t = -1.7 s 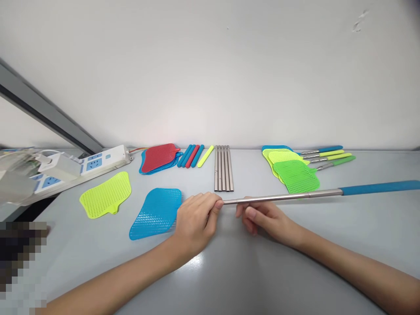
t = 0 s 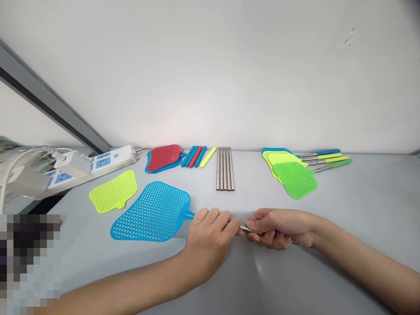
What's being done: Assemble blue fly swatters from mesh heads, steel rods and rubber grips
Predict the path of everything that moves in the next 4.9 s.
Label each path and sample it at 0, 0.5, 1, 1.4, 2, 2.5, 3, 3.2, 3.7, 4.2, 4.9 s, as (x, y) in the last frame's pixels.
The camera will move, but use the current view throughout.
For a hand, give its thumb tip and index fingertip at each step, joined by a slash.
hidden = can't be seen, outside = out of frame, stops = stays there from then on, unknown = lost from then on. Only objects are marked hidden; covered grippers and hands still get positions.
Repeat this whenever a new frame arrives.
blue fly swatter with telescopic steel rod: (243, 228) (238, 219) (235, 213) (237, 210) (241, 218) (242, 234) (238, 225) (241, 219) (241, 206) (242, 200) (242, 208)
left hand: (234, 224)/(230, 234) (234, 220)/(222, 226) (222, 218)/(205, 226) (221, 216)/(206, 224) (223, 221)/(211, 229) (232, 236)/(219, 243) (233, 230)/(219, 236) (231, 224)/(217, 228) (221, 214)/(212, 216) (218, 208)/(219, 194) (211, 228)/(204, 184)
right hand: (246, 228)/(255, 241) (247, 223)/(258, 236) (263, 218)/(270, 228) (268, 212)/(279, 223) (263, 219)/(282, 228) (255, 233)/(273, 241) (251, 225)/(260, 241) (260, 225)/(268, 231) (274, 205)/(276, 214) (276, 203)/(276, 209) (274, 211)/(279, 214)

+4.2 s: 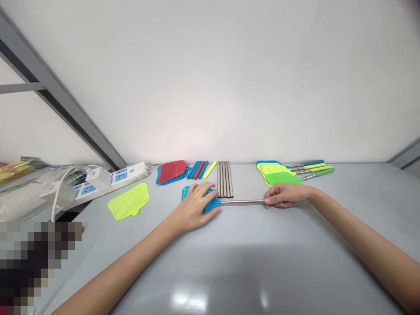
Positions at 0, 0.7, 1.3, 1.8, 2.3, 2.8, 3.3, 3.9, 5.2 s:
blue fly swatter with telescopic steel rod: (240, 202) (240, 209) (243, 211) (243, 212) (244, 215) (243, 223) (242, 217) (244, 226) (241, 220)
left hand: (220, 208)/(221, 198) (215, 227)/(208, 190) (215, 231)/(211, 194) (214, 232)/(210, 194) (214, 235)/(213, 201) (212, 236)/(215, 202) (214, 234)/(216, 200) (214, 239)/(220, 206) (208, 210)/(212, 205)
right hand: (268, 203)/(270, 210) (266, 210)/(273, 215) (269, 213)/(275, 217) (270, 214)/(278, 222) (271, 216)/(285, 229) (267, 223)/(279, 235) (261, 220)/(268, 228) (260, 226)/(270, 238) (253, 218)/(266, 230)

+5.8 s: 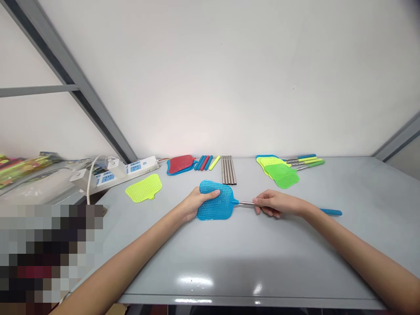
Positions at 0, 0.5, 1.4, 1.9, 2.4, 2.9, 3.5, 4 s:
blue fly swatter with telescopic steel rod: (247, 203) (234, 193) (235, 192) (237, 195) (239, 197) (242, 201) (241, 200) (242, 198)
left hand: (220, 192)/(223, 191) (203, 181)/(206, 181) (203, 181)/(202, 177) (207, 184)/(206, 183) (209, 186)/(208, 185) (212, 189)/(212, 188) (214, 186)/(214, 186) (214, 185)/(215, 185)
right hand: (253, 201)/(259, 215) (271, 199)/(280, 202) (269, 196)/(281, 204) (271, 199)/(282, 203) (269, 201)/(281, 206) (269, 206)/(278, 207) (263, 200)/(272, 212) (268, 205)/(268, 211)

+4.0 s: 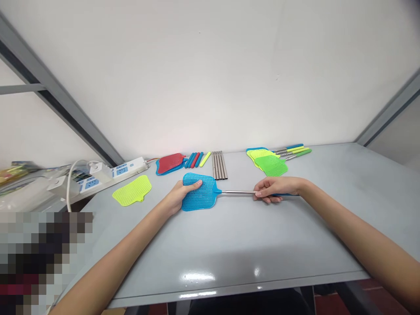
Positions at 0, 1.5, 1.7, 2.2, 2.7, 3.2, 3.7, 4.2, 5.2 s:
right hand: (258, 196)/(259, 202) (256, 191)/(265, 202) (258, 190)/(262, 201) (262, 185)/(269, 191) (262, 188)/(271, 198) (257, 190)/(265, 201) (258, 191)/(259, 192) (259, 181)/(267, 191) (263, 184)/(263, 186)

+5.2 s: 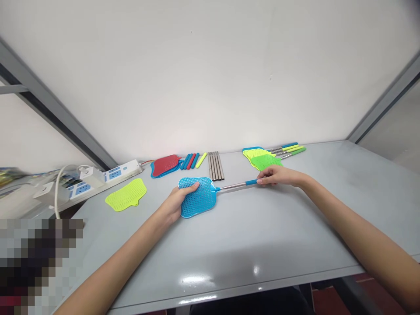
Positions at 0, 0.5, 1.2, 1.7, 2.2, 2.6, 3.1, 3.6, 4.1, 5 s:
right hand: (259, 184)/(260, 187) (254, 181)/(259, 186) (252, 182)/(257, 191) (250, 185)/(258, 195) (251, 189)/(254, 193) (250, 188)/(255, 196) (249, 188)/(255, 198) (249, 187)/(252, 197) (249, 188)/(252, 199) (249, 184)/(251, 199)

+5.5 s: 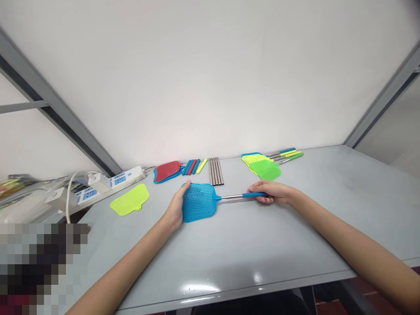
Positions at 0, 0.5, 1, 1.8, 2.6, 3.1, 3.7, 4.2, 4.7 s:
blue fly swatter with telescopic steel rod: (224, 198) (221, 190) (227, 185) (229, 191) (234, 189) (236, 191) (278, 167) stops
left hand: (191, 181)/(199, 186) (182, 178)/(188, 180) (195, 182)/(201, 182) (203, 190)/(208, 188) (211, 195)/(218, 190) (214, 196)/(221, 191) (215, 198)/(222, 205) (214, 198)/(222, 205) (205, 193)/(209, 196)
right hand: (248, 189)/(254, 196) (249, 183)/(242, 181) (253, 180)/(248, 178) (255, 181)/(251, 180) (245, 180)/(239, 183) (238, 189)/(236, 192) (275, 164)/(280, 170) (275, 163)/(275, 167) (248, 179)/(248, 186)

